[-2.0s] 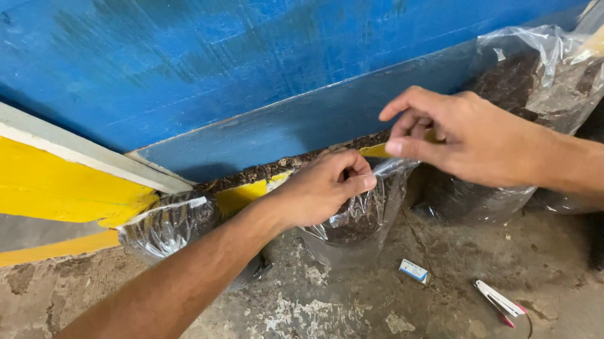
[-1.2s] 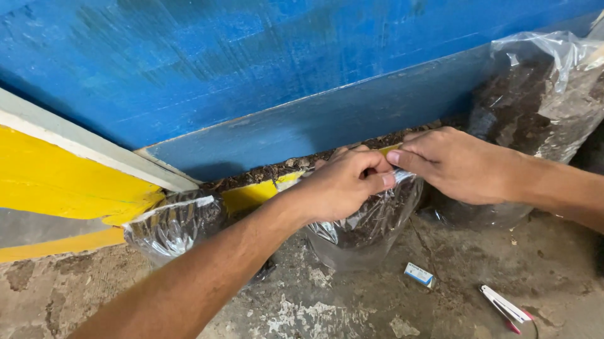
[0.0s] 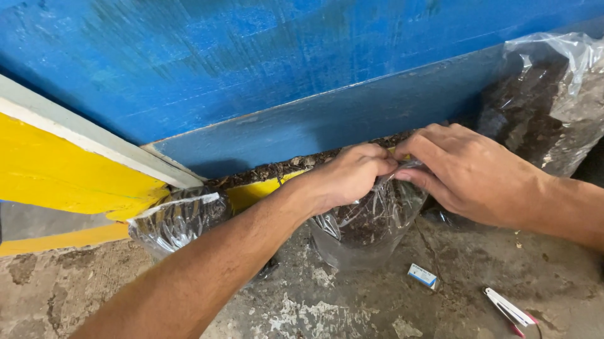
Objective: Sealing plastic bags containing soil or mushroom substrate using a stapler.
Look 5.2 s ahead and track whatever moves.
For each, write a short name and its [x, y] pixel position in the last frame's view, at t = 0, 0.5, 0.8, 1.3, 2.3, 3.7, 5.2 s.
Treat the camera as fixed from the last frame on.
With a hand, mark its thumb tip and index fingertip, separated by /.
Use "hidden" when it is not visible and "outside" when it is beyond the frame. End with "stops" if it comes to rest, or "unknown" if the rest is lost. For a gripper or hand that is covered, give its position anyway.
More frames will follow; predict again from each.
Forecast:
left hand: [392, 165]/[400, 169] [409, 177]/[395, 178] [405, 175]/[399, 186] [400, 187]/[397, 176] [399, 199]/[390, 197] [407, 202]/[387, 197] [427, 208]/[407, 200]
right hand: [401, 185]/[399, 158] [406, 164]/[412, 170] [416, 176]/[417, 154] [413, 175]/[422, 167] [397, 178]/[407, 185] [397, 179]/[421, 189] [410, 184]/[427, 195]

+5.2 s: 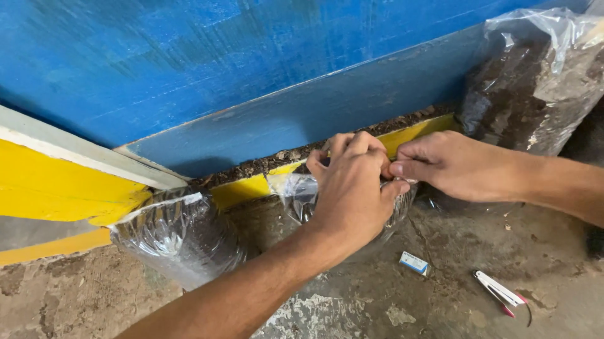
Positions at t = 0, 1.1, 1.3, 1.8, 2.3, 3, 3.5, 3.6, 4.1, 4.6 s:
small clear plastic bag of soil: [353, 205] [347, 205] [346, 203] [344, 206] [345, 206] [341, 204] stops
left hand: [407, 192]/[387, 185] [396, 185]/[389, 188] [402, 188]/[394, 176] [395, 189]/[392, 191] [395, 185]/[392, 189] [393, 187]/[390, 188] [391, 185]/[389, 188] [391, 186]/[388, 189] [390, 187]/[388, 190] [394, 195]/[385, 193]
right hand: [390, 169]/[409, 178] [430, 190]/[410, 176] [410, 182]/[416, 184] [413, 189]/[416, 182] [408, 199]/[412, 180] [403, 190]/[417, 187] [410, 198]/[413, 193] [425, 196]/[414, 195] [405, 195]/[404, 202] [398, 195]/[404, 197]

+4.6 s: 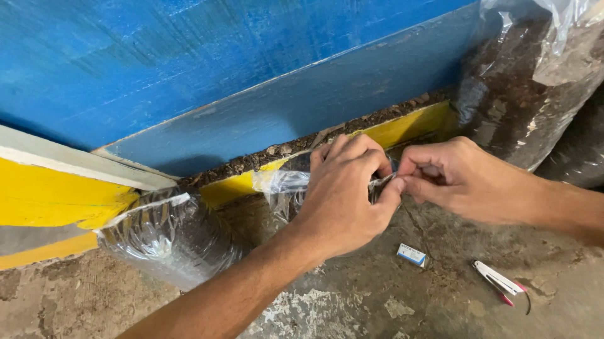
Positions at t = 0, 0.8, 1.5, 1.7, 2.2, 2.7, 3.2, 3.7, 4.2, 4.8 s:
white and pink stapler: [498, 281] [498, 281] [498, 281] [497, 274] [511, 255] [546, 214] [468, 239] [449, 190] [391, 171] [397, 182]
left hand: [391, 187]/[383, 185] [386, 185]/[382, 180] [386, 184]/[381, 184] [383, 184]/[380, 186] [381, 182]/[378, 185] [389, 186]/[382, 186] [378, 182]/[374, 184] [379, 187]/[376, 187] [378, 189]/[375, 186] [379, 187]/[372, 176]
right hand: [396, 187]/[402, 188] [394, 185]/[397, 173] [475, 271]/[494, 226] [505, 294]/[513, 269] [524, 257]/[497, 258] [525, 197]/[466, 204] [505, 237]/[449, 212] [468, 204]/[462, 171] [426, 187]/[429, 155] [431, 203]/[426, 164]

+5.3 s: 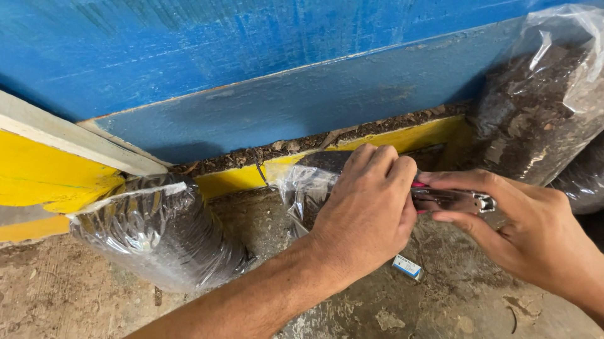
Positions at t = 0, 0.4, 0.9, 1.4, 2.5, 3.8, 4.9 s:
small clear plastic bag of soil: [342, 205] [344, 204] [353, 211] [366, 209] [346, 216] [352, 219] [345, 219]
white and pink stapler: [451, 200] [444, 191] [447, 193] hidden outside stops
left hand: [404, 199]/[402, 177] [418, 216]/[404, 176] [422, 225]/[407, 190] [347, 224]/[338, 154] [336, 170]/[327, 186] [288, 182]/[300, 162] [320, 162]/[305, 163]
right hand: [444, 222]/[443, 177] [438, 210]/[442, 170] [432, 212]/[428, 175] unknown

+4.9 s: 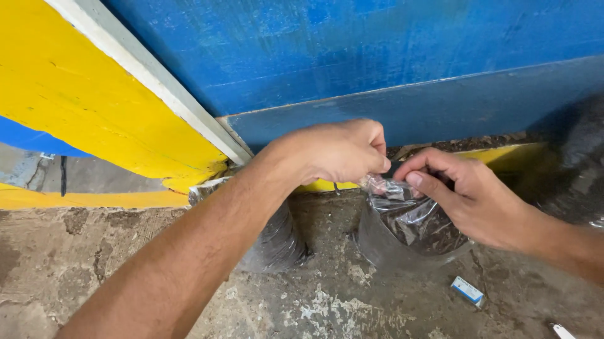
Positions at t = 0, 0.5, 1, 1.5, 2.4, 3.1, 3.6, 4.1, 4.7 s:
left hand: [394, 171]/[378, 171] [388, 175]/[383, 166] [363, 137]/[355, 154] [388, 169]/[362, 185] [401, 188]/[395, 193] [411, 186]/[399, 199] [399, 190]/[408, 198] [405, 185]/[409, 195] [414, 209]/[401, 201]
right hand: [409, 180]/[400, 179] [408, 181]/[401, 179] [409, 181]/[400, 175] [411, 178]/[400, 167] [429, 194]/[430, 186] [433, 208]/[438, 196] [436, 207]/[441, 182] [423, 215]/[428, 199] [421, 199]/[421, 199]

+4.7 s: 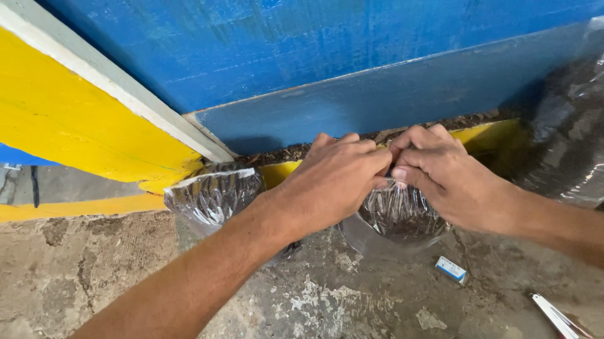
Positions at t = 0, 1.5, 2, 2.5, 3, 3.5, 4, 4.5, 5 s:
left hand: [388, 187]/[376, 180] [370, 155]/[337, 176] [392, 170]/[369, 186] [384, 157]/[369, 172] [391, 174]/[373, 186] [382, 162]/[386, 171] [376, 151]/[365, 170] [386, 171]/[378, 160] [380, 161]/[374, 177]
right hand: [396, 177]/[396, 176] [381, 172]/[383, 168] [386, 164]/[385, 171] [385, 171]/[386, 165] [385, 159]/[384, 169] [389, 166]/[394, 167] [389, 166]/[392, 161] [389, 156]/[389, 141] [388, 187]/[394, 169]

